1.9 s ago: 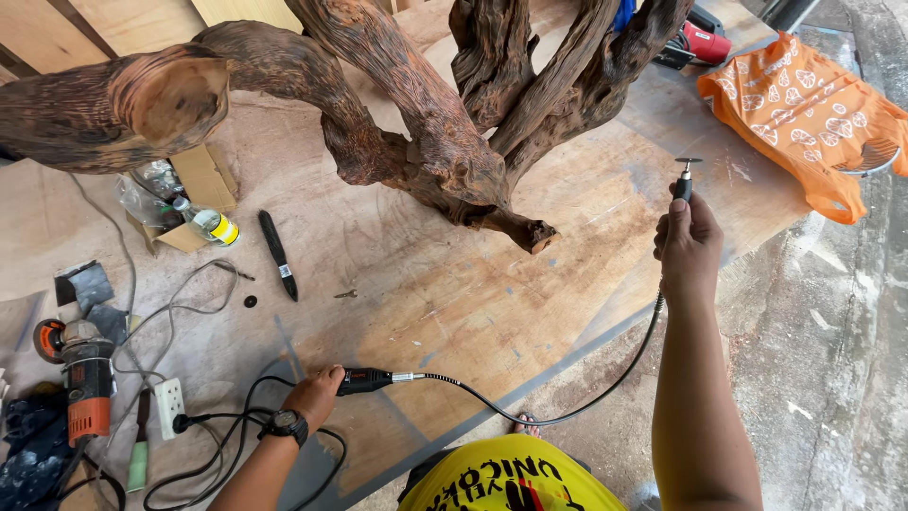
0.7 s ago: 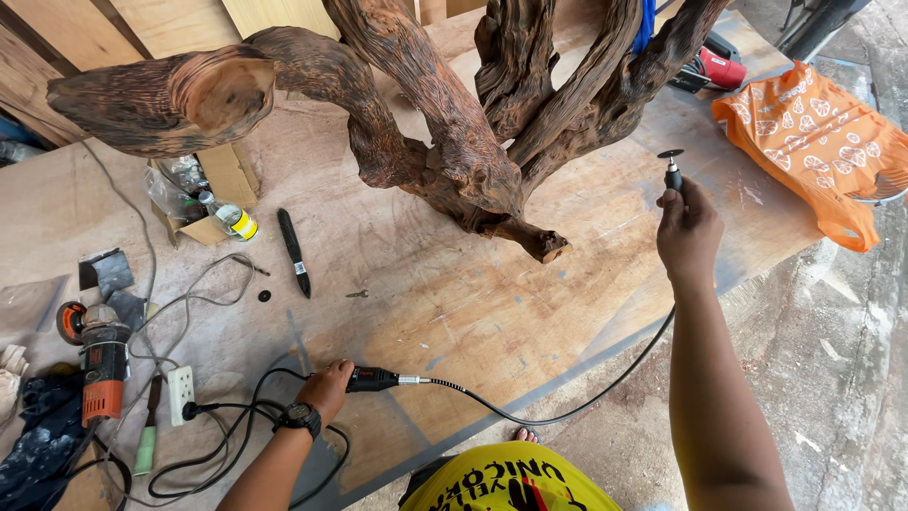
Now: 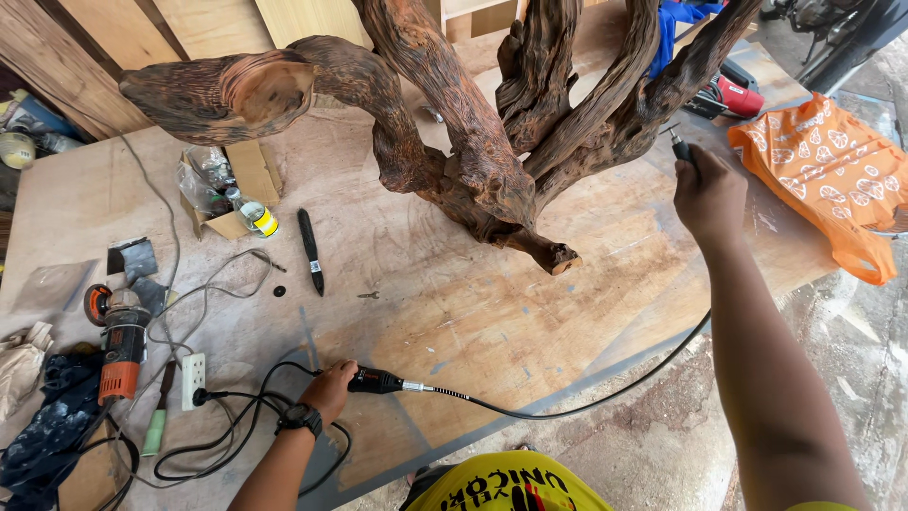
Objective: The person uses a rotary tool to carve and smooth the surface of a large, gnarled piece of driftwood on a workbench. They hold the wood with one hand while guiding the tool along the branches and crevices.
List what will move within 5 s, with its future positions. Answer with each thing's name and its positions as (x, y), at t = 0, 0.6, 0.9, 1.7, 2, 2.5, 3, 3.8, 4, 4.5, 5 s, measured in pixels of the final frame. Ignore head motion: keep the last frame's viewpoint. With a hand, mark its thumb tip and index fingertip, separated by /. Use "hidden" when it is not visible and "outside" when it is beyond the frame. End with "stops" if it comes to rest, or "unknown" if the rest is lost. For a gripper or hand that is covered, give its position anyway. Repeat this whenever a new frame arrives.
large gnarled driftwood: (511, 168) (511, 168) (511, 168) (511, 168) (511, 168) (511, 168) (526, 153) (516, 158) (512, 153) (518, 154) (524, 155)
rotary tool flex-shaft handpiece: (684, 153) (705, 112) (701, 96) (689, 57) (694, 47) (702, 35) (719, 45) (678, 106) (668, 123) (643, 131) (643, 119)
black rotary tool motor: (369, 380) (369, 375) (371, 374) (389, 375) (413, 374) (402, 375) stops
left hand: (346, 378)/(359, 358) (356, 388)/(357, 364) (357, 386)/(357, 361) (376, 395)/(375, 365) (413, 392)/(401, 360) (517, 313)/(496, 305) (603, 236)/(543, 240) (562, 254)/(525, 241) (540, 259)/(505, 240) (512, 250)/(482, 231) (510, 254)/(477, 233)
right hand: (682, 163)/(683, 150) (706, 120)/(710, 99) (699, 103)/(703, 85) (691, 61)/(693, 51) (699, 54)/(695, 49) (708, 44)/(703, 34) (716, 59)/(720, 44) (679, 114)/(685, 102) (670, 134)/(673, 120) (648, 142)/(649, 122) (645, 136)/(652, 114)

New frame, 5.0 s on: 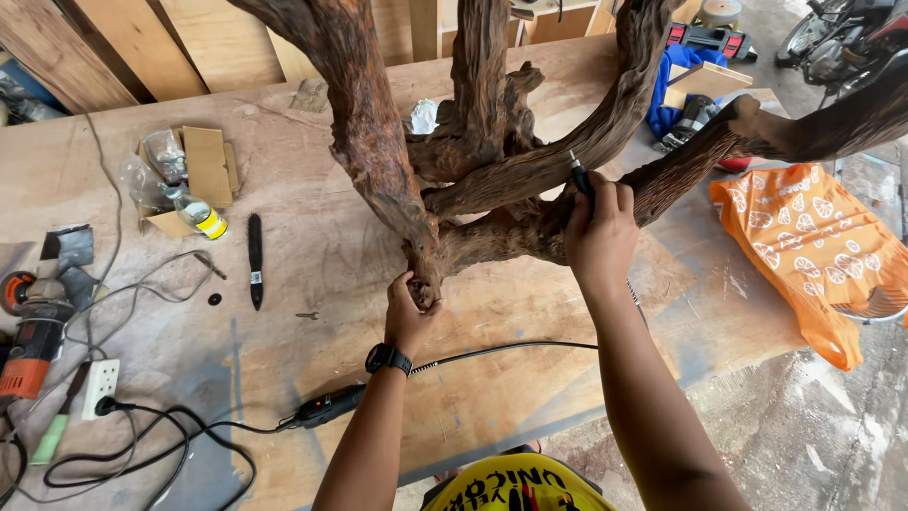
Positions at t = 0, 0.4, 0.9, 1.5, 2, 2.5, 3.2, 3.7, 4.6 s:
rotary tool flex-shaft handpiece: (582, 180) (576, 185) (573, 185) (571, 182) (569, 182) (563, 185) stops
left hand: (441, 299)/(410, 272) (439, 320)/(403, 284) stops
right hand: (583, 199)/(591, 177) (576, 201)/(586, 177) (571, 202)/(582, 177) (572, 200)/(580, 175) (571, 200)/(578, 175) (565, 202)/(572, 178) (559, 204)/(565, 179) (561, 204)/(567, 179) (562, 200)/(569, 173)

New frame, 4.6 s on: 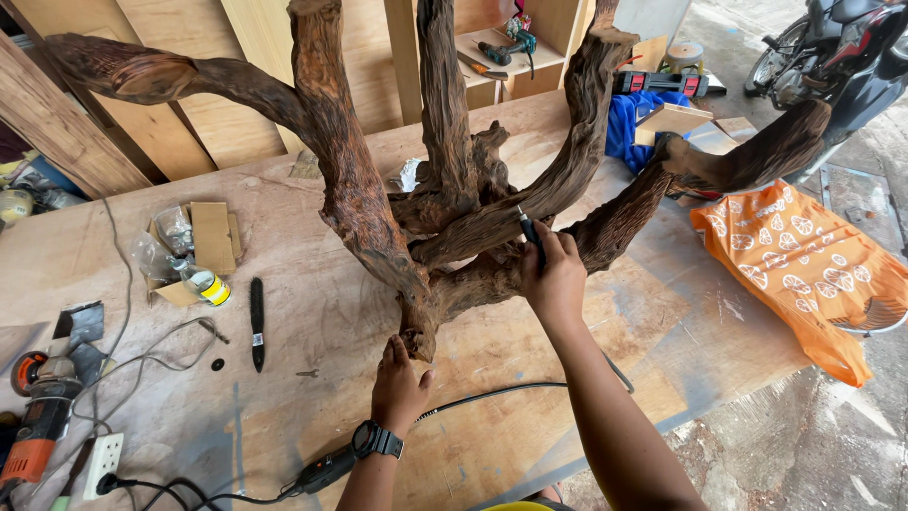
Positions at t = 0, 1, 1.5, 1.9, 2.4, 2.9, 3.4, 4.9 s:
large gnarled driftwood: (465, 236) (467, 236) (466, 237) (467, 235) (467, 235) (467, 236) (467, 235) (505, 229)
rotary tool flex-shaft handpiece: (529, 231) (530, 232) (526, 237) (525, 235) (524, 237) (517, 238) (520, 235) (652, 271)
left hand: (432, 370)/(394, 336) (451, 353)/(446, 336) (451, 354)/(447, 338) (451, 355)/(447, 339) (451, 353)/(447, 338) (452, 353)/(447, 338) (451, 353)/(447, 338) (608, 401)/(598, 380)
right hand: (532, 247)/(537, 221) (533, 247)/(537, 225) (529, 251)/(531, 229) (530, 251)/(533, 229) (527, 251)/(529, 230) (522, 254)/(523, 232) (524, 251)/(524, 228) (652, 278)/(648, 266)

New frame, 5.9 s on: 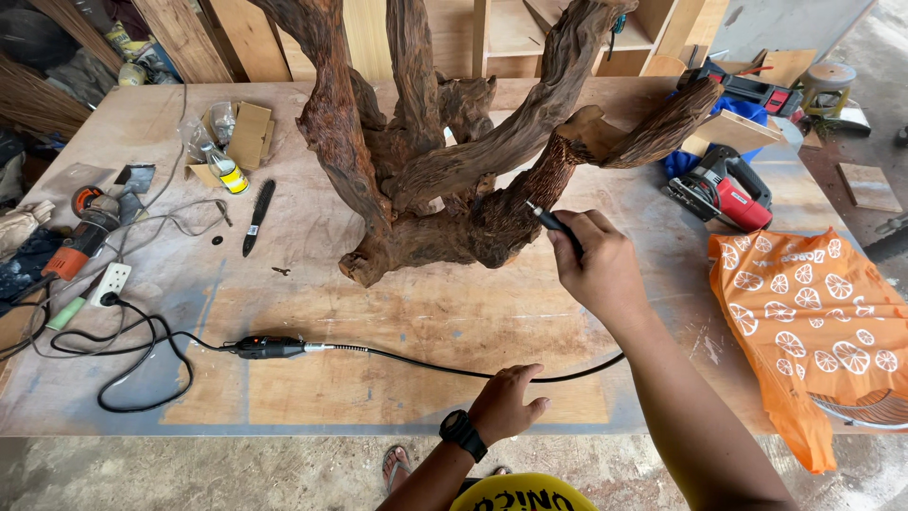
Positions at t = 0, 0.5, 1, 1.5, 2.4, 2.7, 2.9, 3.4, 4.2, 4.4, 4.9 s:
rotary tool flex-shaft handpiece: (553, 224) (550, 225) (552, 224) (553, 222) (553, 221) (556, 219) (560, 213) stops
left hand: (546, 401)/(541, 365) (548, 405)/(542, 369) (547, 404)/(542, 370) (545, 404)/(539, 369) (560, 368)/(558, 348) (567, 299)/(572, 277) (570, 290)/(578, 257) (571, 276)/(581, 249) (581, 269)/(593, 242) stops
right hand: (556, 234)/(552, 217) (555, 236)/(551, 219) (556, 234)/(553, 219) (556, 233)/(553, 219) (558, 233)/(557, 217) (560, 232)/(559, 215) (563, 227)/(562, 210) stops

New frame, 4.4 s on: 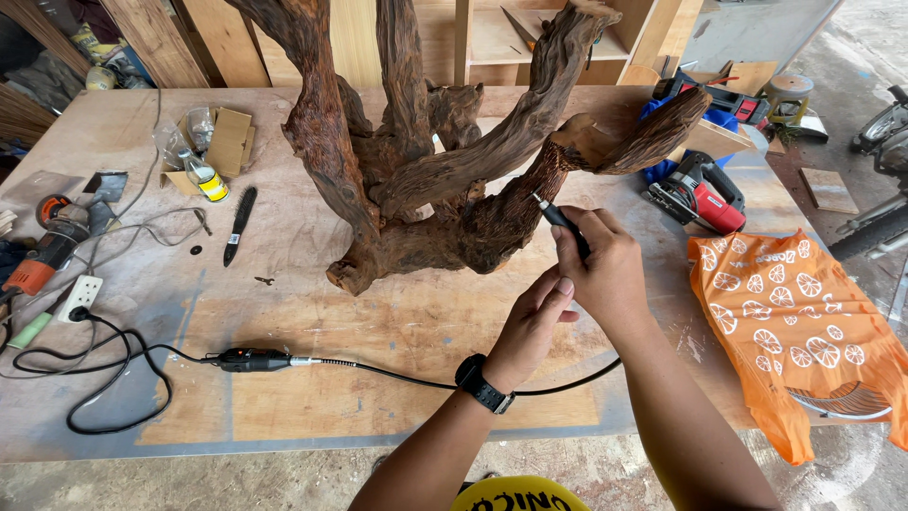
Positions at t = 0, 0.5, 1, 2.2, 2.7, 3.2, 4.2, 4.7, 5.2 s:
rotary tool flex-shaft handpiece: (555, 216) (551, 219) (544, 224) (530, 232) (533, 232) (534, 234) stops
left hand: (573, 277)/(584, 252) (572, 279)/(580, 255) (563, 281)/(572, 261) (546, 288)/(554, 267) (547, 290)/(557, 269) (549, 290)/(557, 270) (547, 293)/(556, 273) (547, 294)/(555, 274) (554, 295)/(562, 275)
right hand: (559, 229)/(558, 212) (557, 231)/(555, 214) (550, 236)/(548, 221) (536, 246)/(534, 231) (539, 245)/(538, 231) stops

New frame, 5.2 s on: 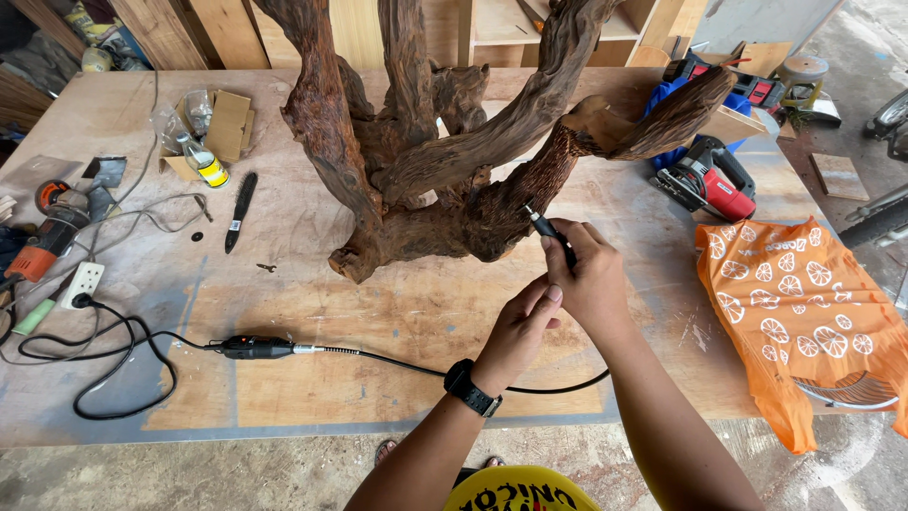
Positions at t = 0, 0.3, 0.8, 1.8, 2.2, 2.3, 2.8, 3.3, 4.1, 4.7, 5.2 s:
rotary tool flex-shaft handpiece: (545, 227) (546, 227) (544, 227) (543, 233) (537, 235) (535, 236) (532, 242) (527, 246) (524, 243) stops
left hand: (562, 285)/(570, 264) (562, 287)/(570, 265) (562, 287)/(571, 267) (561, 289)/(568, 268) (557, 290)/(565, 269) (555, 290)/(563, 270) (552, 292)/(559, 274) (545, 294)/(553, 276) (543, 288)/(551, 272) stops
right hand: (550, 239)/(547, 224) (552, 240)/(549, 225) (551, 239)/(548, 224) (549, 244)/(545, 229) (544, 247)/(541, 233) (541, 248)/(539, 235) (536, 253)/(535, 241) (531, 257)/(527, 244) (528, 253)/(526, 239) stops

